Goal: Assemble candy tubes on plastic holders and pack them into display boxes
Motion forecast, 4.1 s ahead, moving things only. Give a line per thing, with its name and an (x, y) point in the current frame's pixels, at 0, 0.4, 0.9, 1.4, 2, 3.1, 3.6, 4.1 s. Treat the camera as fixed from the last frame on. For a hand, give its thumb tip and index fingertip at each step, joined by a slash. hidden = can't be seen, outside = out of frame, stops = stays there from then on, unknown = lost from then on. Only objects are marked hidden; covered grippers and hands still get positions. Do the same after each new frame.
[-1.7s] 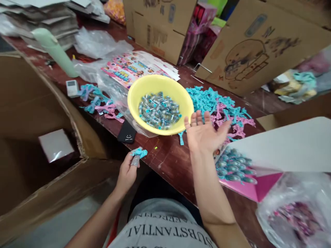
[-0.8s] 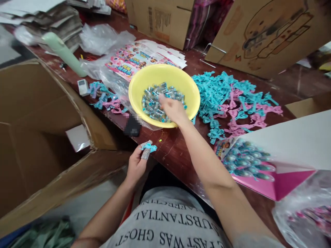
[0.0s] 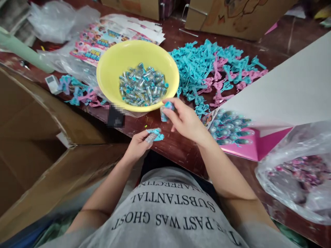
blue plastic holder: (156, 134) (172, 137) (168, 119) (172, 133) (160, 132) (192, 151) (229, 185) (233, 148)
blue-capped candy tube: (169, 106) (180, 130) (183, 123) (177, 133) (164, 127) (204, 149) (226, 167) hidden
blue-capped candy tube: (163, 115) (173, 112) (181, 110) (181, 110) (181, 108) (211, 159) (248, 192) (246, 151)
left hand: (158, 134)/(159, 132) (174, 133)/(172, 138) (169, 120)/(170, 118) (166, 133)/(172, 132) (160, 133)/(161, 135) (195, 154)/(194, 154) (227, 181)/(221, 174) (210, 145)/(203, 133)
right hand: (161, 106)/(157, 101) (177, 132)/(171, 125) (181, 126)/(181, 121) (177, 136)/(173, 132) (177, 113)/(177, 109) (213, 158)/(207, 163) (241, 188)/(229, 175) (241, 152)/(242, 147)

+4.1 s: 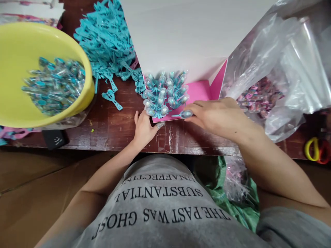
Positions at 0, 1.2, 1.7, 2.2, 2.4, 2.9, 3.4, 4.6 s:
blue plastic holder: (178, 116) (181, 108) stops
blue-capped candy tube: (187, 114) (188, 106) stops
pink plastic holder: hidden hidden hidden (123, 99) (122, 98) (142, 117) (199, 137) (201, 131)
pink-capped candy tube: hidden hidden hidden (252, 110) (222, 116) (209, 127) (211, 134) (210, 133)
right hand: (183, 116)/(185, 110) (214, 115)/(219, 104) (255, 119)/(257, 112) (243, 119)/(248, 107) (216, 121)/(219, 113) (210, 130)/(207, 120) (211, 138)/(207, 131) (222, 140)/(212, 131)

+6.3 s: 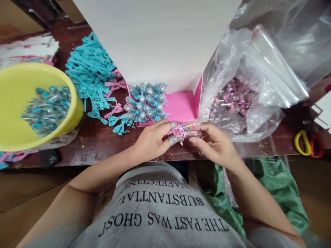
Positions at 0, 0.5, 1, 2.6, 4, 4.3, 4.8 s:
pink plastic holder: (178, 132) (190, 84) (167, 89) (173, 88) stops
pink-capped candy tube: (190, 127) (214, 77) (170, 84) (166, 85) stops
pink-capped candy tube: (192, 134) (214, 81) hidden (177, 81) stops
pink plastic holder: hidden hidden hidden (155, 133) (183, 137) (182, 136) (184, 133)
pink-capped candy tube: hidden hidden hidden (203, 118) (187, 126) (188, 127) (193, 121)
left hand: (179, 134)/(174, 136) (170, 103)/(174, 85) (156, 101)/(163, 88) (157, 139)/(165, 132) (189, 140)/(186, 136) (187, 140)/(186, 134) (188, 135)/(187, 133)
right hand: (191, 138)/(190, 131) (194, 91)/(196, 85) (171, 91)/(175, 90) (209, 123)/(206, 110) (205, 139)/(200, 132) (196, 140)/(194, 138) (199, 143)/(200, 124)

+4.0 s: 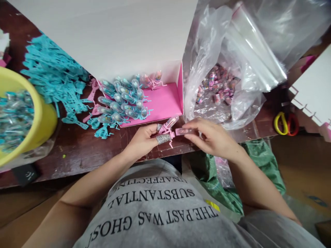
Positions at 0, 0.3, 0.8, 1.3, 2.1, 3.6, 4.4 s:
pink plastic holder: (169, 134) (168, 133) (167, 131) (166, 109) (163, 79) stops
pink-capped candy tube: (172, 123) (173, 123) (174, 118) (170, 96) (163, 67) (158, 74) (158, 74)
pink-capped candy tube: (183, 132) (179, 134) (182, 132) hidden hidden (171, 70) (171, 70)
left hand: (173, 137)/(172, 133) (172, 137)/(172, 131) (171, 134)/(170, 131) (143, 85)/(148, 80) (139, 88)/(146, 85) (79, 78)/(76, 77) (150, 93)/(156, 89)
right hand: (189, 134)/(185, 127) (180, 137)/(179, 135) (182, 141)/(180, 121) unknown

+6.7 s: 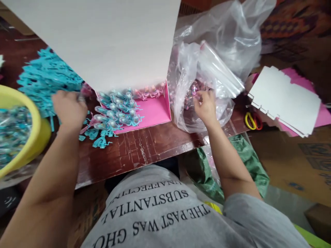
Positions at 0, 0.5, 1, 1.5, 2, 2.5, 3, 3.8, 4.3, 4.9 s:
pink plastic holder: (85, 90) (98, 129) (161, 142) (159, 137) (155, 137) (154, 143) (151, 138) (160, 98) (142, 100) (144, 99)
pink-capped candy tube: hidden (187, 112) (169, 135) (162, 135) (159, 128) (157, 132) (159, 130) (171, 91) (138, 95) (139, 93)
pink-capped candy tube: hidden hidden hidden hidden (189, 104) (165, 141) (163, 137) (174, 94) (145, 97) (148, 91)
pink plastic holder: (92, 122) (92, 122) (92, 122) (92, 122) (92, 122) (92, 122) (92, 122) (92, 122) (95, 122) (58, 111)
left hand: (87, 95)/(87, 98) (118, 145)/(119, 132) (160, 141)/(164, 139) (152, 138)/(157, 136) (161, 139)/(157, 139) (156, 144)/(157, 142) (150, 141)/(150, 140) (106, 111)/(99, 99) (89, 125)/(86, 114) (57, 112)/(50, 99)
right hand: (194, 99)/(194, 92) (186, 114)/(184, 109) (168, 141)/(163, 135) (161, 134)/(164, 137) (188, 107)/(189, 103) (167, 145)/(160, 139) (163, 139)/(158, 135) (158, 104)/(154, 96) (144, 103)/(147, 101) (141, 97)/(143, 95)

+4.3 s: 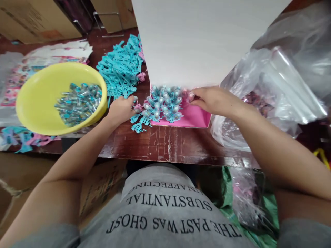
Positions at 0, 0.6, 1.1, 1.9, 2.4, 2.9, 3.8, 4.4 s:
pink-capped candy tube: (191, 96) (197, 91) (199, 94) stops
pink plastic holder: (138, 107) (120, 91) (180, 143) (194, 140) (196, 138) (203, 134) (199, 134) (206, 141)
pink-capped candy tube: hidden hidden (246, 119) (207, 138) (208, 131) (214, 126) (214, 128) (220, 130)
pink-capped candy tube: hidden hidden hidden hidden hidden (236, 112) (216, 136) (226, 145)
left hand: (135, 109)/(134, 99) (121, 93)/(119, 81) (182, 143)/(186, 144) (194, 138)/(199, 138) (206, 142)/(201, 138) (219, 139)/(212, 136) (204, 135)/(199, 136) (214, 148)/(210, 148)
right hand: (190, 102)/(192, 100) (191, 95)/(190, 93) (244, 118)/(247, 116) (208, 142)/(203, 139) (238, 108)/(238, 103) (237, 111)/(234, 107) (220, 141)/(215, 133) (237, 168)/(247, 118)

